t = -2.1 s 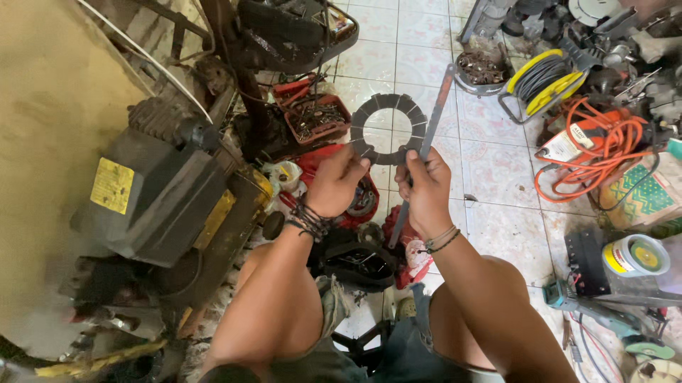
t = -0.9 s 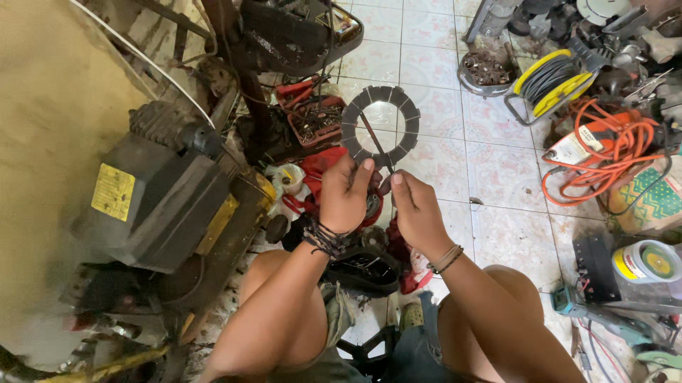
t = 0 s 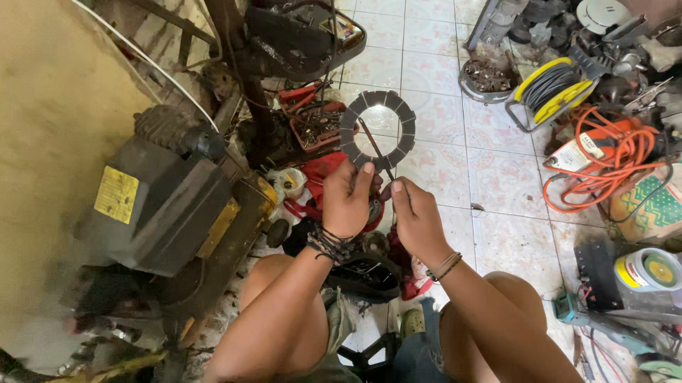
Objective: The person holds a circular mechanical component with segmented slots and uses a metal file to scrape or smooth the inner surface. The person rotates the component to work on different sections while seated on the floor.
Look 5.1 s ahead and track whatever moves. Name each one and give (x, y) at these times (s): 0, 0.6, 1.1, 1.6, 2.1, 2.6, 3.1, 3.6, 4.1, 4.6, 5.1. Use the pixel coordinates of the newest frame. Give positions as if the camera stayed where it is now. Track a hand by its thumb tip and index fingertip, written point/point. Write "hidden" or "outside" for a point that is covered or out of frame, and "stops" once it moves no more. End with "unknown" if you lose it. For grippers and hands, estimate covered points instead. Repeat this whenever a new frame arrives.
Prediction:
dark segmented clutch plate ring: (377, 131) (376, 128) (356, 122) (357, 122) (351, 119) (358, 121) (356, 121) (356, 121) (357, 121) (345, 116) (347, 117)
thin metal saw blade file: (387, 170) (387, 168) (386, 162) (372, 158) (371, 158) (395, 156) (372, 160) stops
left hand: (356, 168)/(364, 178) (358, 165)/(366, 174) (346, 154)/(359, 164) (346, 157)/(358, 169) (345, 149)/(361, 161) (349, 154)/(362, 162) (348, 154)/(359, 165) (344, 158)/(354, 171) (344, 159)/(354, 170) (337, 153)/(349, 161) (339, 154)/(353, 164)
right hand: (405, 179)/(386, 203) (404, 178)/(386, 199) (403, 196)/(397, 156) (397, 203)/(378, 165) (399, 204)/(381, 166) (408, 194)/(406, 156) (398, 205)/(379, 167) stops

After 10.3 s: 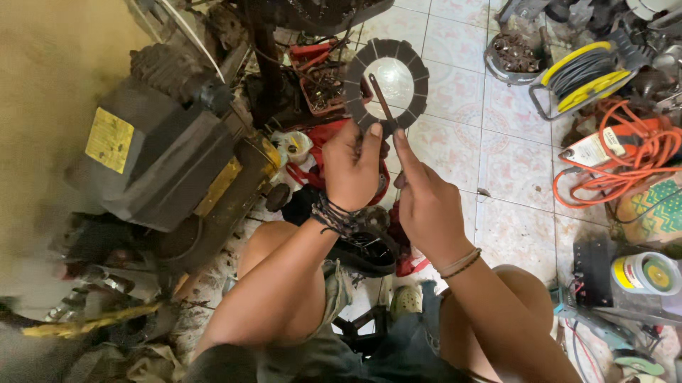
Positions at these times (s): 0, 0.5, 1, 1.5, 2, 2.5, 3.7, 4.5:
dark segmented clutch plate ring: (386, 86) (374, 84) (367, 76) (390, 88) (335, 59) (390, 72) (357, 65) (368, 74)
thin metal saw blade file: (393, 124) (392, 136) (388, 135) (393, 118) (385, 159) (428, 138) (398, 148) (394, 141)
left hand: (370, 125)/(379, 144) (362, 117)/(373, 138) (356, 112)/(365, 132) (375, 128)/(379, 143) (321, 101)/(337, 118) (366, 117)/(376, 128) (346, 108)/(362, 115) (355, 114)/(368, 124)
right hand: (413, 181)/(398, 136) (415, 190)/(398, 146) (407, 189)/(393, 146) (413, 174)/(400, 128) (416, 205)/(389, 166) (446, 183)/(433, 145) (428, 197)/(404, 157) (422, 192)/(397, 152)

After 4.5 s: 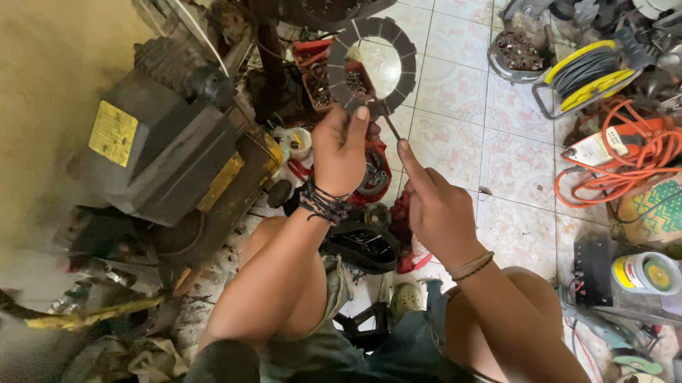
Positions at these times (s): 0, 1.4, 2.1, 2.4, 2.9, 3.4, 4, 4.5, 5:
dark segmented clutch plate ring: (372, 68) (399, 79) (396, 81) (394, 80) (389, 80) (384, 74) (386, 78) (401, 88) (362, 65)
thin metal saw blade file: (397, 136) (409, 130) (406, 130) (412, 125) (423, 125) (406, 134) (403, 135) (403, 122) (395, 141)
left hand: (358, 109)/(371, 119) (373, 117)/(380, 132) (374, 116)/(384, 127) (375, 117)/(382, 130) (373, 117)/(382, 128) (370, 115)/(380, 124) (369, 118)/(378, 132) (386, 127)/(391, 144) (352, 101)/(367, 116)
right hand: (425, 188)/(400, 147) (434, 180)/(417, 139) (424, 181)/(414, 135) (427, 180)/(419, 133) (435, 177)/(430, 131) (425, 186)/(411, 142) (425, 187)/(409, 144) (421, 177)/(410, 132) (418, 192)/(399, 150)

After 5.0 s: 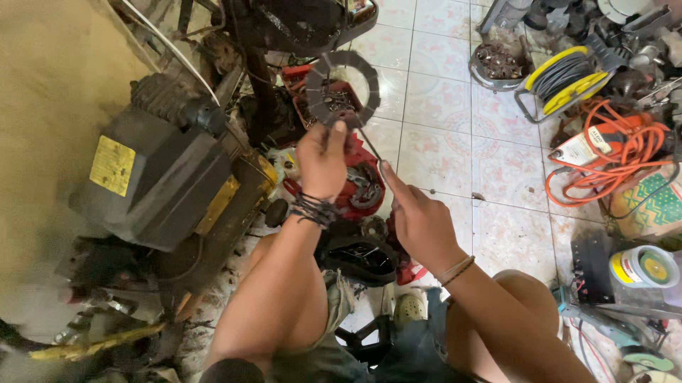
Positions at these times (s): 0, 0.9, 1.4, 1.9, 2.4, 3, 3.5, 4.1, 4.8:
dark segmented clutch plate ring: (342, 90) (385, 101) (367, 96) (366, 96) (363, 100) (366, 105) (367, 105) (324, 87) (334, 87)
thin metal saw blade file: (378, 157) (412, 141) (402, 141) (411, 141) (405, 147) (399, 142) (399, 141) (384, 156) (391, 157)
left hand: (336, 123)/(351, 136) (364, 136)/(374, 149) (360, 136)/(371, 147) (364, 137)/(374, 142) (378, 141)/(383, 155) (381, 145)/(385, 167) (379, 148)/(383, 171) (333, 134)/(342, 142) (347, 135)/(356, 133)
right hand: (404, 204)/(382, 165) (432, 188)/(421, 149) (417, 189)/(405, 150) (426, 188)/(419, 149) (421, 194)/(413, 156) (419, 192)/(404, 150) (420, 193)/(406, 152) (411, 203)/(390, 165) (416, 201)/(395, 165)

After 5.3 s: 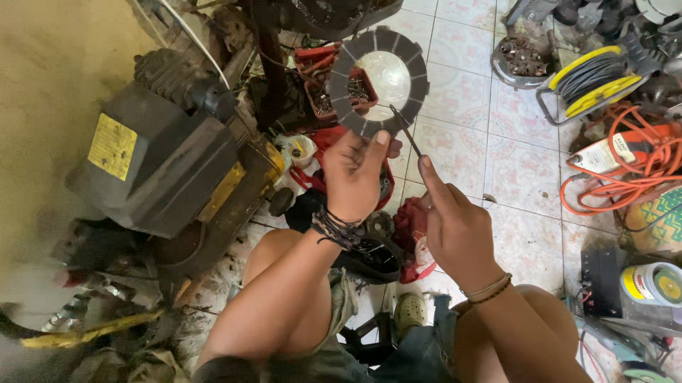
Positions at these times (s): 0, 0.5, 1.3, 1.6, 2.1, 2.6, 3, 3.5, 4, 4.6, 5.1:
dark segmented clutch plate ring: (378, 83) (346, 70) (374, 74) (392, 82) (391, 83) (403, 86) (409, 90) (406, 90) (426, 117) (456, 133) (451, 130)
thin metal saw blade file: (419, 153) (406, 158) (443, 152) (460, 151) (409, 155) (436, 140) (435, 143) (434, 146) (497, 146) (501, 167) (496, 162)
left hand: (377, 135)/(389, 141) (358, 120)/(369, 128) (376, 127)/(389, 133) (374, 136)/(384, 144) (386, 134)/(399, 143) (397, 138)/(410, 144) (406, 140)/(415, 147) (397, 134)/(410, 145) (398, 147)/(405, 167) (431, 167)/(436, 177) (418, 158)/(428, 179)
right hand: (445, 204)/(424, 161) (427, 210)/(410, 168) (454, 199)/(449, 161) (468, 197)/(464, 158) (435, 199)/(415, 165) (451, 189)/(442, 148) (445, 198)/(442, 153) (446, 196)/(440, 154) (473, 176)/(512, 133) (477, 174)/(535, 140) (475, 178)/(523, 139)

